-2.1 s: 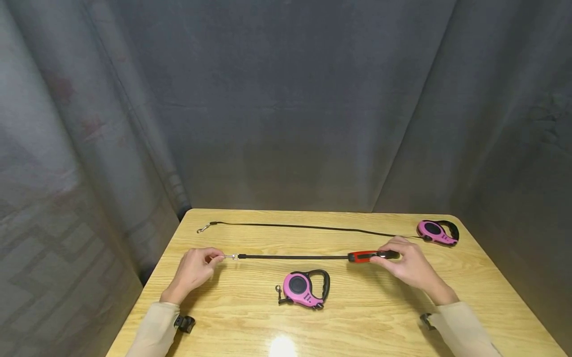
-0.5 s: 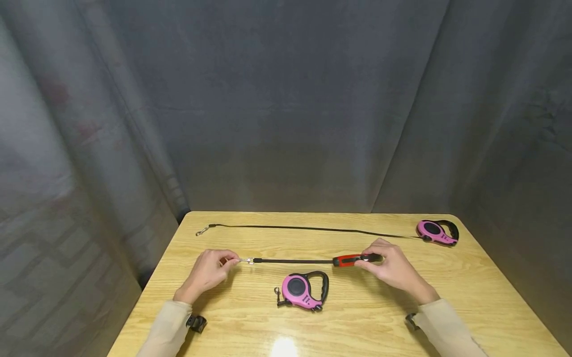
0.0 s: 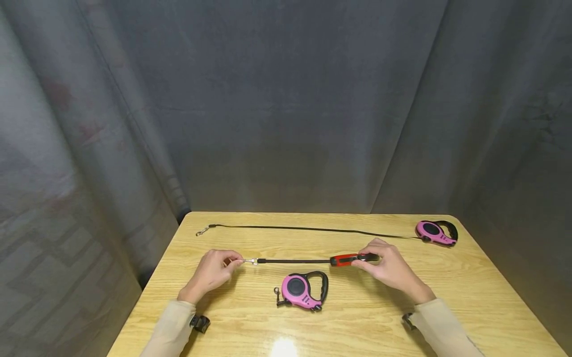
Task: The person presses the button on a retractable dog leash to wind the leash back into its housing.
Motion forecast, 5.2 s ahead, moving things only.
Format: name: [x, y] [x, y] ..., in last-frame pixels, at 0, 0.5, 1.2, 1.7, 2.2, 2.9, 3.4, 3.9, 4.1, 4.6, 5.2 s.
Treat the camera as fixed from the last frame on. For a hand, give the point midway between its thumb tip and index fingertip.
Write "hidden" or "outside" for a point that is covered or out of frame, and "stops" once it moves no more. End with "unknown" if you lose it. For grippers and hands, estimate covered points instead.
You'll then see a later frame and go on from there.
red retractable dog leash: [349, 259] [345, 259] [337, 258] [330, 259] [322, 260] [313, 262] [309, 264] [304, 261] [300, 261] [297, 261] [293, 256]
left hand: [244, 266] [247, 265] [253, 266] [255, 266] [260, 268] [265, 271] [270, 272] [276, 271] [283, 263] stops
right hand: [359, 264] [354, 263] [345, 263] [338, 263] [330, 265] [321, 266] [317, 267] [314, 264] [310, 266] [305, 267] [309, 256]

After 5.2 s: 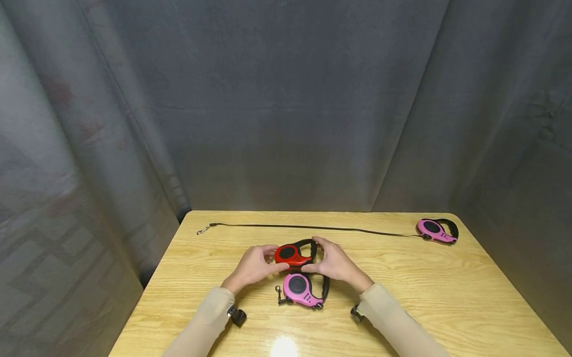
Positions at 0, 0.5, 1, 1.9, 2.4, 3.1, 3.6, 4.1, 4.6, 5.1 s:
left hand: [288, 260] [286, 257] [288, 259] [283, 254] [274, 252] [258, 250] [249, 249] [233, 247] [214, 238] [206, 236]
right hand: [310, 254] [308, 254] [310, 254] [311, 253] [317, 247] [339, 244] [355, 242] [374, 243] [393, 241] [410, 239]

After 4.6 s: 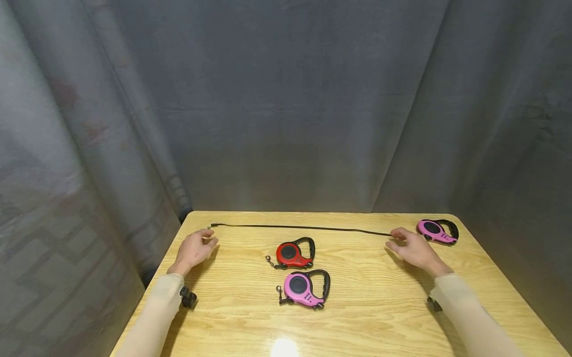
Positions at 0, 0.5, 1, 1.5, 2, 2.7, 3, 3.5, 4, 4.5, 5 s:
left hand: [215, 238] [207, 236] [207, 236] [207, 239] [202, 244] [204, 249] [204, 249] [203, 251] [201, 254] [197, 252] [193, 250]
right hand: [394, 242] [410, 239] [429, 234] [437, 240] [444, 246] [441, 249] [442, 247] [441, 246] [442, 248] [447, 250] [449, 251]

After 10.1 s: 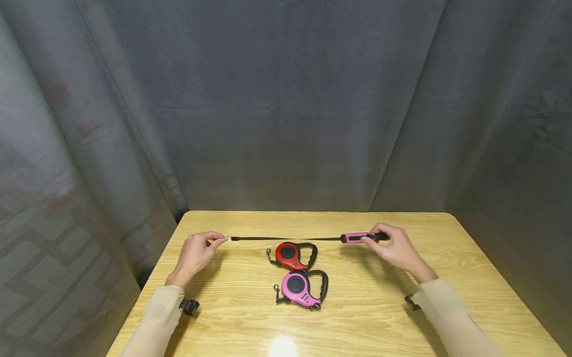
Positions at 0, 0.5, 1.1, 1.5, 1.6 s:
pink retractable dog leash: [362, 237] [351, 235] [337, 235] [331, 238] [330, 238]
left hand: [225, 241] [229, 240] [239, 240] [246, 241] [248, 242]
right hand: [371, 242] [359, 241] [344, 242] [338, 244] [337, 244]

